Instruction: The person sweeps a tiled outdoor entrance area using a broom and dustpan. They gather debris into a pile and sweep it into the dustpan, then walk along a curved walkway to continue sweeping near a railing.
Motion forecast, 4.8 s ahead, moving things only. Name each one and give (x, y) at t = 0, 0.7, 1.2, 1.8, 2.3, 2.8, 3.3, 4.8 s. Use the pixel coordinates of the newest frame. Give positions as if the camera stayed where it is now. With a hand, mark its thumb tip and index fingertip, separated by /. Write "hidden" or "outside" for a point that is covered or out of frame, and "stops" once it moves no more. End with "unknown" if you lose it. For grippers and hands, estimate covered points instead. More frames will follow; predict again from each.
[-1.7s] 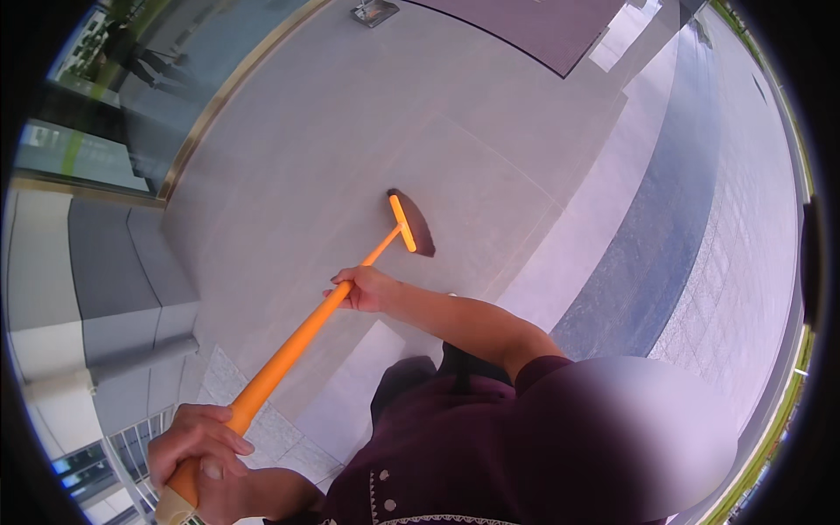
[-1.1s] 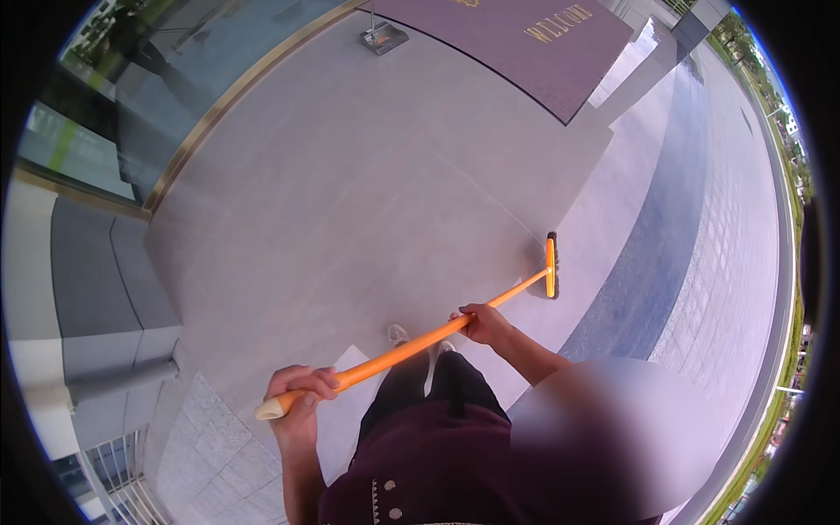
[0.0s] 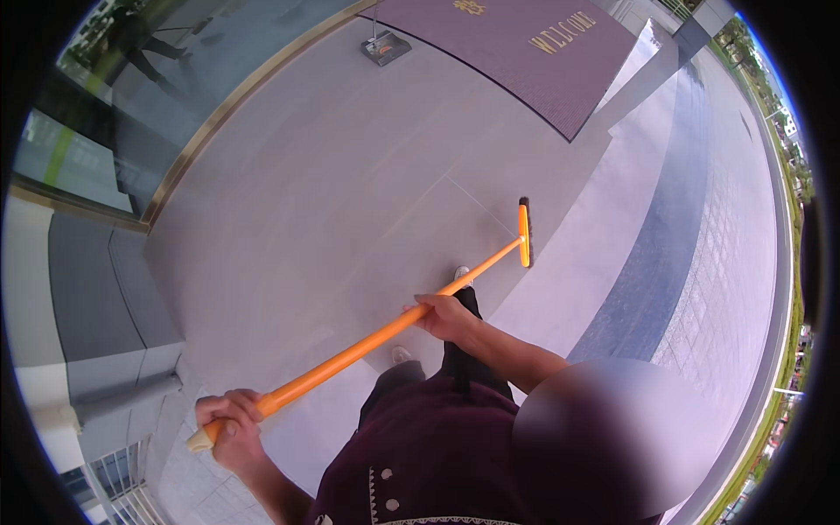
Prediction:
orange broom: (400, 324) (399, 137) (422, 82) (492, 67) (420, 12) (432, 3) (449, 26) (279, 204)
left hand: (236, 432)/(228, 409) (375, 41)/(350, 37) (265, 13)/(270, 5) (446, 15)/(446, 13) outside outside outside (214, 140)/(212, 168)
right hand: (418, 298)/(415, 301) (361, 175)/(363, 179) (414, 118)/(410, 126) (494, 99)/(495, 101) (398, 49)/(399, 52) (412, 31)/(410, 37) (460, 65)/(461, 65) (311, 253)/(311, 251)

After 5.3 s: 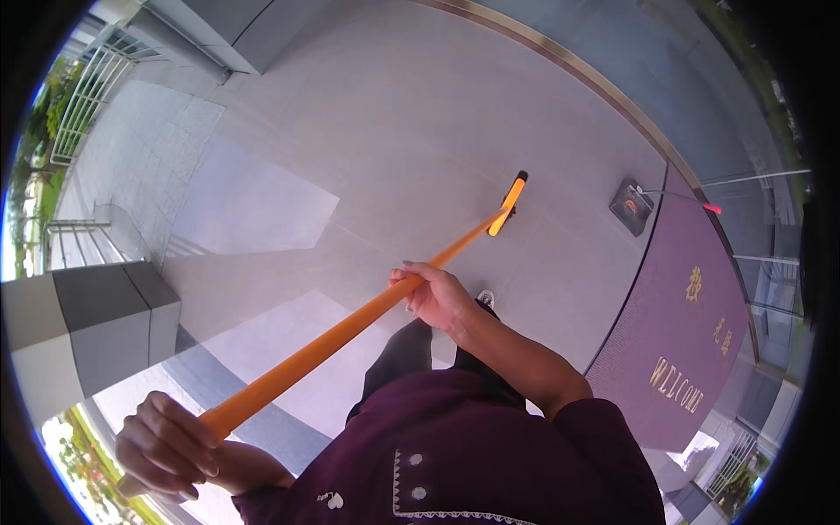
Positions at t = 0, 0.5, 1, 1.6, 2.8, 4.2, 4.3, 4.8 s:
orange broom: (394, 295) (607, 301) (615, 132) (534, 47) outside outside outside outside
left hand: (184, 478)/(183, 483) (624, 273)/(627, 262) (729, 94)/(710, 71) outside unknown
right hand: (407, 265)/(406, 269) (594, 309)/(596, 311) (546, 146)/(545, 147) (495, 79)/(493, 84) (460, 10)/(458, 15) (335, 17)/(334, 22) (386, 19)/(387, 21) (318, 3)/(320, 3)

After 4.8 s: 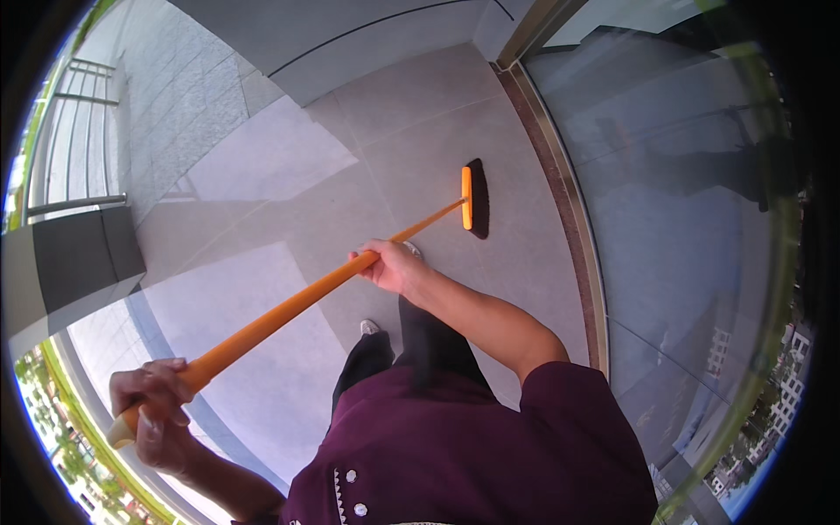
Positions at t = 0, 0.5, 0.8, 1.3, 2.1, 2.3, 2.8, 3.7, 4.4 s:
orange broom: (352, 268) (301, 288) (449, 222) (370, 125) (385, 121) (332, 136) (172, 282) (212, 354) (266, 406)
right hand: (363, 247)/(365, 249) (301, 273)/(298, 278) (471, 217)/(470, 218) (388, 136)/(392, 137) (411, 110)/(415, 111) (365, 123)/(369, 123) (192, 275)/(194, 278) (257, 308)/(259, 309) (322, 336)/(324, 338)

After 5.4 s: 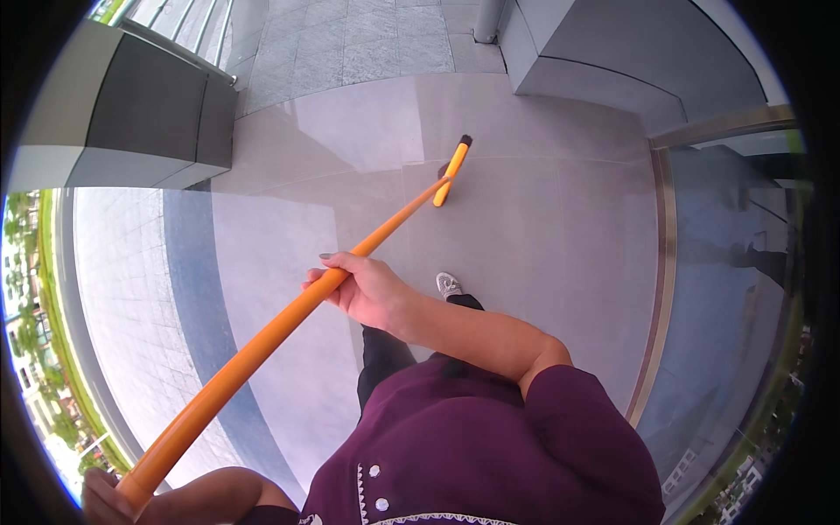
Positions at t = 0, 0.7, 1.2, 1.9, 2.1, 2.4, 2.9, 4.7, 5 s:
orange broom: (325, 285) (306, 278) (214, 202) (280, 43) (275, 12) (358, 26) (226, 34) (228, 105) (219, 93)
right hand: (333, 256)/(333, 262) (363, 276)/(361, 278) (228, 178)/(227, 182) (318, 80)/(317, 84) (304, 47)/(302, 50) (383, 54)/(383, 56) (237, 56)/(234, 62) (272, 122)/(270, 124) (235, 88)/(232, 89)

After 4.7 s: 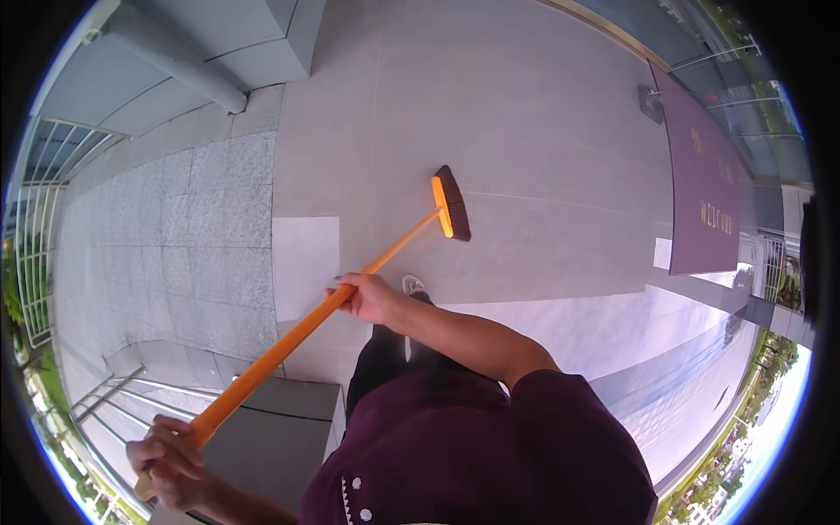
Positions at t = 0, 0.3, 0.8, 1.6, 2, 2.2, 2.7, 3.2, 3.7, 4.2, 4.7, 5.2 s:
orange broom: (335, 301) (303, 328) (447, 235) (217, 443) (314, 422) (265, 435) (263, 457) (512, 341) (592, 258) (606, 263) (634, 243) (665, 220)
right hand: (342, 278)/(343, 281) (302, 302)/(302, 308) (454, 205)/(457, 206) (231, 403)/(232, 405) (353, 373)/(354, 372) (293, 383)/(295, 384) (278, 414)/(275, 416) (503, 307)/(499, 307) (593, 268)/(585, 263) (611, 261)/(607, 257) (631, 241)/(629, 237) (676, 202)/(677, 199)

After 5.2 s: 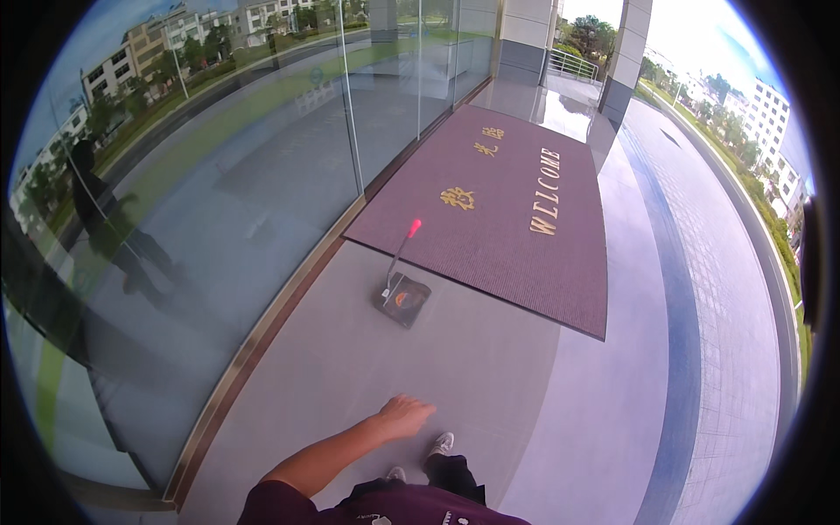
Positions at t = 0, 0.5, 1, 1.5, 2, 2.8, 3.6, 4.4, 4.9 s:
orange broom: outside (557, 503) outside outside outside outside hidden hidden hidden
metal dustpan with pink-tipped handle: (400, 297) (400, 297) (405, 299) (422, 301) (508, 341) (606, 412) outside hidden hidden
left hand: (421, 423)/(425, 413) (399, 310)/(396, 298) (402, 260)/(403, 249) (435, 250)/(427, 250) (540, 270)/(531, 269) (671, 351)/(661, 351) (705, 500)/(701, 498) unknown
right hand: (548, 473)/(547, 477) (564, 457)/(563, 459) outside (318, 516)/(316, 515) (379, 509)/(374, 507) outside/(588, 524) unknown

